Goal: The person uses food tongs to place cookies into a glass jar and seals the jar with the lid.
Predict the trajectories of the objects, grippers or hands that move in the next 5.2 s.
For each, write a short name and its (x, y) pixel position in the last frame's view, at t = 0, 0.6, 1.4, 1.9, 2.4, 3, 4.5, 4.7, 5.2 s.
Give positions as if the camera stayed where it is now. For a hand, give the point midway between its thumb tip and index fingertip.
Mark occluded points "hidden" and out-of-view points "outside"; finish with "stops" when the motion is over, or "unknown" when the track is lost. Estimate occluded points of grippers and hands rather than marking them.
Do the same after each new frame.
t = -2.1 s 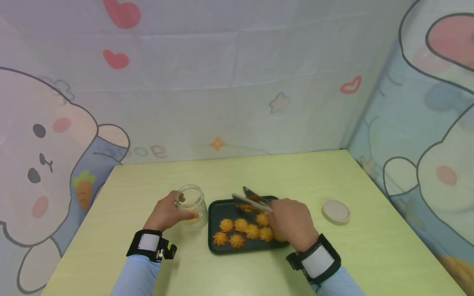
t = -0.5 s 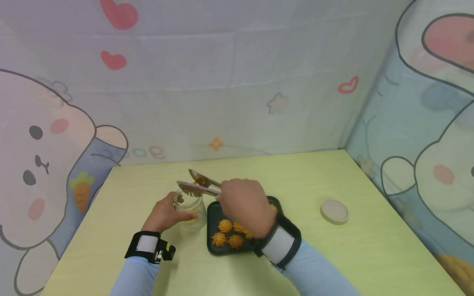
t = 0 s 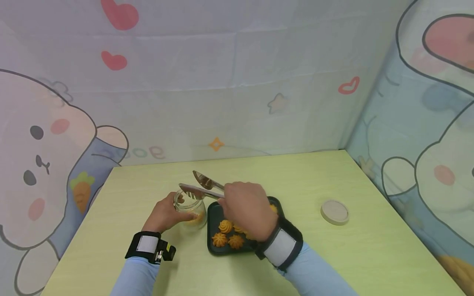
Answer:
metal food tongs: (208, 188) (233, 187) (268, 198) (283, 205) (285, 206) (284, 207) (281, 207) (281, 207) (278, 204)
right hand: (233, 201) (253, 199) (284, 210) (298, 217) (299, 218) (299, 219) (296, 218) (295, 217) (293, 213)

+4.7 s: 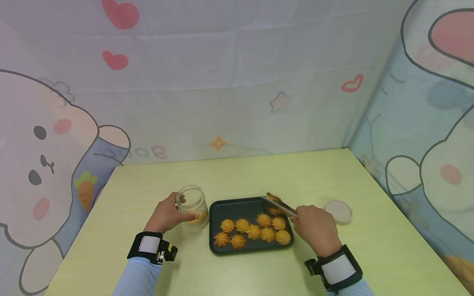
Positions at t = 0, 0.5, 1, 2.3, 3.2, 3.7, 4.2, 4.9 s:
metal food tongs: (283, 206) (280, 203) (267, 195) (210, 186) (221, 186) (240, 193) (245, 210) (243, 221)
golden swirl cookie: (274, 210) (272, 207) (260, 197) (201, 187) hidden hidden hidden hidden
right hand: (297, 217) (296, 213) (285, 205) (236, 198) (245, 198) (261, 204) (266, 218) (266, 224)

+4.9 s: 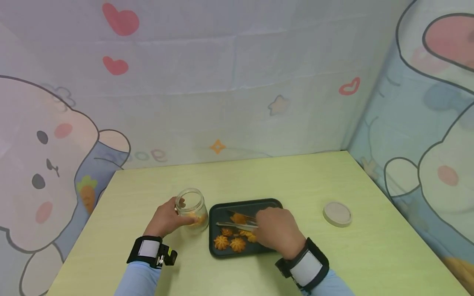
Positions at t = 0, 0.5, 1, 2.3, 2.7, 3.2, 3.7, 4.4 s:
metal food tongs: (242, 223) (240, 223) (239, 223) (239, 219) (239, 216) (240, 208) (235, 196) (215, 186)
golden swirl cookie: (227, 230) (227, 230) (227, 229) (229, 222) (228, 218) (228, 209) (220, 194) (200, 185)
right hand: (265, 226) (264, 226) (263, 227) (261, 223) (259, 222) (262, 217) (257, 205) (241, 197)

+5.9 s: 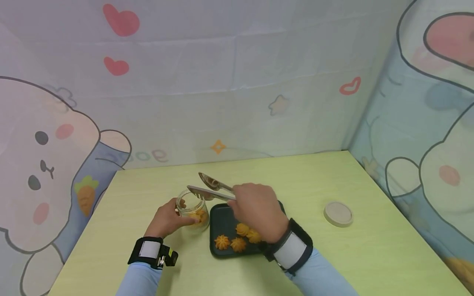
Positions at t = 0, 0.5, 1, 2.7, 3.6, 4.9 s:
metal food tongs: (216, 189) (238, 191) (248, 203) (253, 224) (250, 220) (239, 198)
golden swirl cookie: (242, 229) (242, 229) (242, 229) (244, 230) (239, 222) (226, 199)
right hand: (241, 200) (259, 203) (268, 212) (276, 227) (270, 225) (263, 208)

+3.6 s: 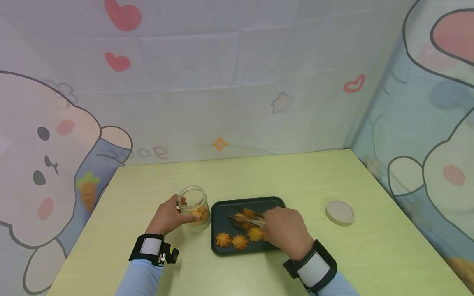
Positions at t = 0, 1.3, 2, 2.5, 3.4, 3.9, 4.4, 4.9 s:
metal food tongs: (251, 218) (241, 197) (227, 187) (210, 185) (212, 188) (230, 189) (238, 212) (237, 231)
golden swirl cookie: (241, 220) (227, 196) (213, 187) (196, 184) (198, 213) hidden hidden hidden
right hand: (272, 223) (265, 206) (252, 198) (237, 195) (238, 197) (254, 199) (261, 219) (261, 229)

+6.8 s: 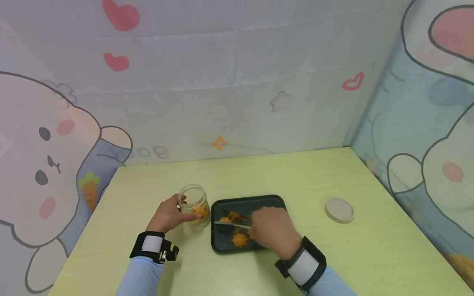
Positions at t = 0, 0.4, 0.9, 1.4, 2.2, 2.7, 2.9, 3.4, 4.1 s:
metal food tongs: (238, 220) (240, 216) (244, 211) (243, 200) (223, 182) (203, 187) (200, 189) (211, 187) (232, 187)
golden swirl cookie: (225, 222) (226, 217) (229, 211) (226, 199) (206, 178) (186, 186) (191, 201) stops
right hand: (262, 224) (263, 222) (265, 219) (266, 209) (249, 193) (231, 195) (229, 197) (237, 197) (255, 198)

